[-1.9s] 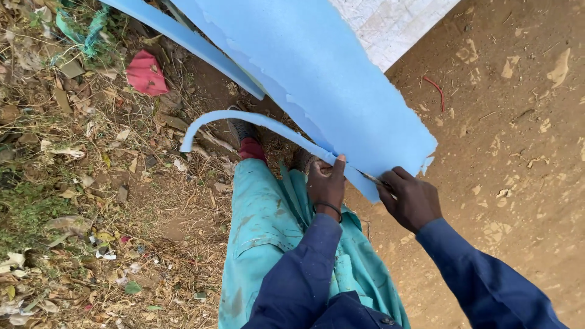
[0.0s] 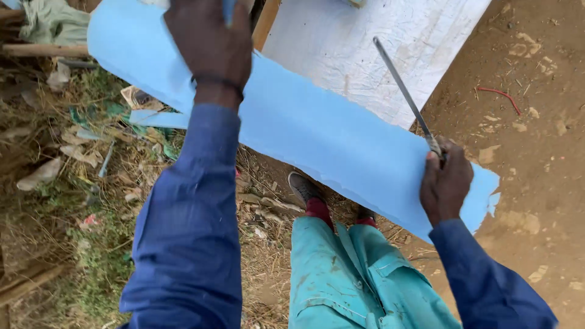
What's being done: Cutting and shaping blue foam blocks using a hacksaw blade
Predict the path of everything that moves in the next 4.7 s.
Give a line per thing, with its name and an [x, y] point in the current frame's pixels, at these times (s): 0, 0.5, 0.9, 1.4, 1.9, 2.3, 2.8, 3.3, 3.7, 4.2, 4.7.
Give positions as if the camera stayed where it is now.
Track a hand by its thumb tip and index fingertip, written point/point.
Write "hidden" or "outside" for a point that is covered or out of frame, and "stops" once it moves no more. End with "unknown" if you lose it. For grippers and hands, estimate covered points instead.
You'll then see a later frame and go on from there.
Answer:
hacksaw blade: [409, 99] [401, 95] [402, 94] [401, 100] [403, 96] [478, 92] [505, 133] [510, 130] [545, 178] [514, 193] [508, 218]
long blue foam sheet: [297, 123] [287, 112] [305, 113] [307, 108] [315, 105] [331, 104] [339, 110] [353, 121] [378, 127] [409, 129] [413, 125]
long thin blue foam strip: [229, 9] outside outside outside outside outside outside [350, 86] stops
left hand: [222, 18]/outside [379, 122]/[362, 70] [380, 112]/[373, 80] [380, 113]/[372, 91] [379, 113]/[371, 92] [380, 114]/[373, 92] [385, 113]/[387, 74] [475, 173]/[470, 160] [485, 171]/[479, 163] [497, 178]/[497, 174] [496, 174]/[500, 176]
right hand: [436, 157]/[443, 145] [417, 147]/[427, 146] [423, 145]/[428, 144] [424, 145]/[429, 143] [427, 141]/[431, 141] [485, 156]/[485, 160] [481, 179]/[486, 185] [485, 180]/[488, 184] [537, 226]/[525, 227] [522, 242]/[510, 225] [517, 253]/[502, 234]

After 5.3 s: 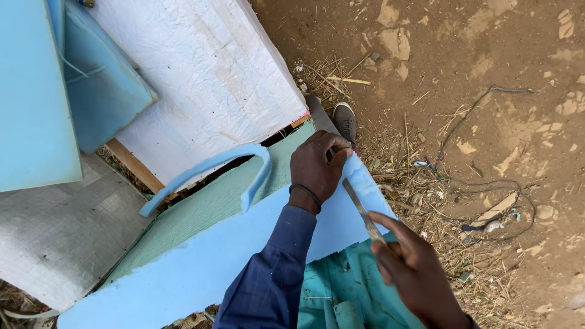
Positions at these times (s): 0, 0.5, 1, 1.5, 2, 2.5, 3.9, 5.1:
hacksaw blade: [362, 210] [360, 228] [353, 233] [346, 238] [333, 252] [300, 241] [247, 268] [218, 283]
long blue foam sheet: [229, 251] [217, 262] [212, 262] [205, 264] [201, 267] [202, 271] [193, 274] [188, 279]
left hand: [346, 150]/[349, 149] [317, 182]/[306, 169] [311, 180]/[301, 174] [309, 180]/[300, 178] [310, 183]/[299, 175] [253, 219]/[238, 211] [236, 224]/[218, 218] [211, 238]/[198, 236]
right hand: [373, 244]/[366, 216] [385, 280]/[379, 246] unknown

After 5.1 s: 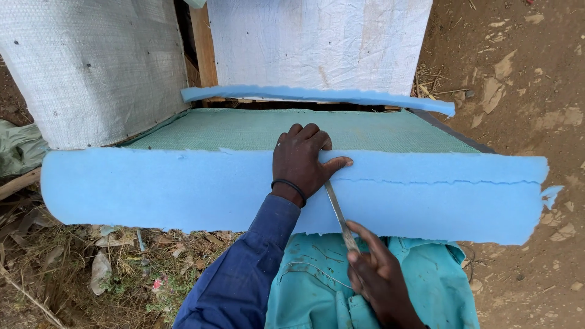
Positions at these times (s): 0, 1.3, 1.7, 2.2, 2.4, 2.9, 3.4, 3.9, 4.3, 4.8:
hacksaw blade: [338, 213] [277, 193] [296, 227] [268, 209] [277, 226] [280, 240] [233, 189] [225, 190] [223, 204] [218, 228]
long blue foam sheet: [288, 192] [270, 194] [266, 193] [267, 196] [268, 194] [281, 205] [260, 198] [251, 194] stops
left hand: [352, 162]/[326, 152] [291, 165]/[261, 153] [290, 164]/[259, 152] [290, 166]/[258, 155] [284, 160]/[255, 152] [245, 168]/[215, 159] [234, 164]/[208, 159] [231, 165]/[219, 153] [228, 158]/[213, 149] [227, 159]/[208, 148]
right hand: [349, 254]/[347, 222] [289, 229]/[290, 200] [317, 280]/[315, 246] [277, 243]/[276, 210] [299, 271]/[295, 238] [297, 280]/[289, 237] [240, 221]/[246, 187] [225, 223]/[240, 191] [219, 237]/[235, 206] [215, 275]/[234, 237]

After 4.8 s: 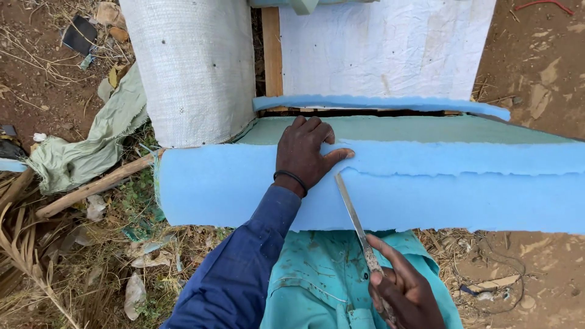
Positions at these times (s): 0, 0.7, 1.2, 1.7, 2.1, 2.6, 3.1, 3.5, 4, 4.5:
hacksaw blade: [355, 221] [330, 215] [312, 223] [272, 178] [267, 205] [246, 172] [249, 171] [247, 171] [249, 172] [245, 161]
long blue foam sheet: [375, 186] [343, 187] [327, 184] [324, 186] [319, 186] [308, 189] [304, 190] [313, 190] [314, 188] [312, 183]
left hand: [352, 152]/[329, 143] [314, 154]/[289, 144] [290, 155]/[267, 146] [288, 155]/[264, 147] [287, 155]/[264, 145] [232, 158]/[212, 148] [219, 159]/[194, 150] [218, 157]/[194, 158] [231, 156]/[224, 143] [242, 151]/[239, 144]
right hand: [370, 268]/[366, 232] [341, 259]/[342, 227] [322, 265]/[324, 233] [276, 218]/[285, 188] [268, 232]/[275, 202] [257, 201]/[255, 174] [259, 200]/[258, 175] [258, 201]/[257, 174] [257, 210]/[259, 180] [242, 185]/[250, 161]

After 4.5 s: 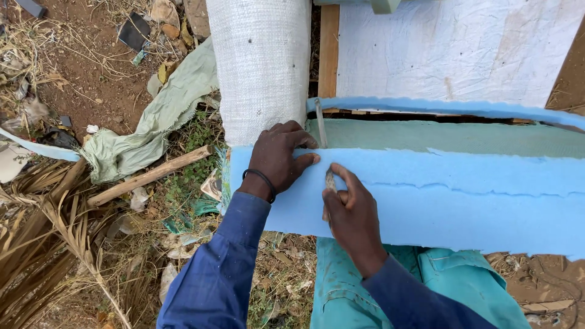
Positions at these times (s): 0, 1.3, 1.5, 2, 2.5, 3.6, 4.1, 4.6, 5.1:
hacksaw blade: [327, 169] [331, 203] [360, 144] [364, 120] [320, 84] [398, 65] [456, 92] [527, 84] outside
long blue foam sheet: [411, 199] [388, 197] [382, 193] [390, 193] [408, 192] [486, 192] [502, 198] [526, 196] [556, 200]
wider blue foam strip: hidden [458, 153] [464, 117] [447, 97] [410, 94] stops
left hand: [318, 157]/[313, 149] [312, 137]/[307, 137] [310, 102]/[304, 105] [329, 172]/[321, 159] [331, 167]/[316, 151] [417, 186]/[404, 150] [480, 202]/[463, 164] [536, 222]/[500, 165] outside/[560, 168]
right hand: [327, 195]/[330, 169] [344, 248]/[343, 217] [376, 199]/[378, 165] [389, 164]/[385, 159] [337, 149]/[342, 156] [412, 138]/[405, 150] [483, 152]/[482, 160] [548, 149]/[541, 160] outside

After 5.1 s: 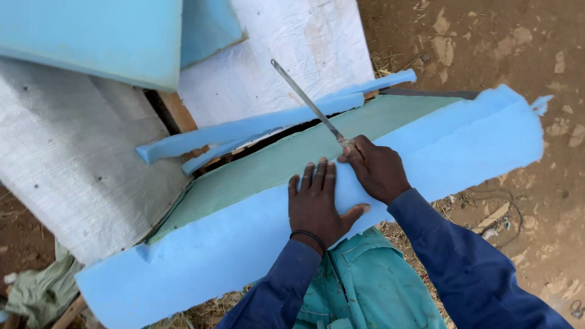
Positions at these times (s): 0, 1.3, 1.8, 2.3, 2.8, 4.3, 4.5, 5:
hacksaw blade: [311, 105] [538, 16] [507, 39] [508, 39] [531, 32] outside outside [467, 41]
long blue foam sheet: [324, 201] [453, 145] [443, 151] [415, 172] [456, 170] [453, 169] [433, 166] [416, 157]
left hand: [368, 209]/[334, 166] [509, 161]/[492, 103] [510, 162]/[494, 102] [505, 162]/[484, 105] [517, 163]/[497, 105] [527, 154]/[493, 121] [542, 161]/[495, 187] [549, 88]/[521, 88]
right hand: [347, 147]/[352, 154] [535, 84]/[532, 84] [507, 89]/[512, 87] [503, 92]/[510, 84] [524, 87]/[523, 81] outside outside/[561, 47] [522, 78]/[514, 76]

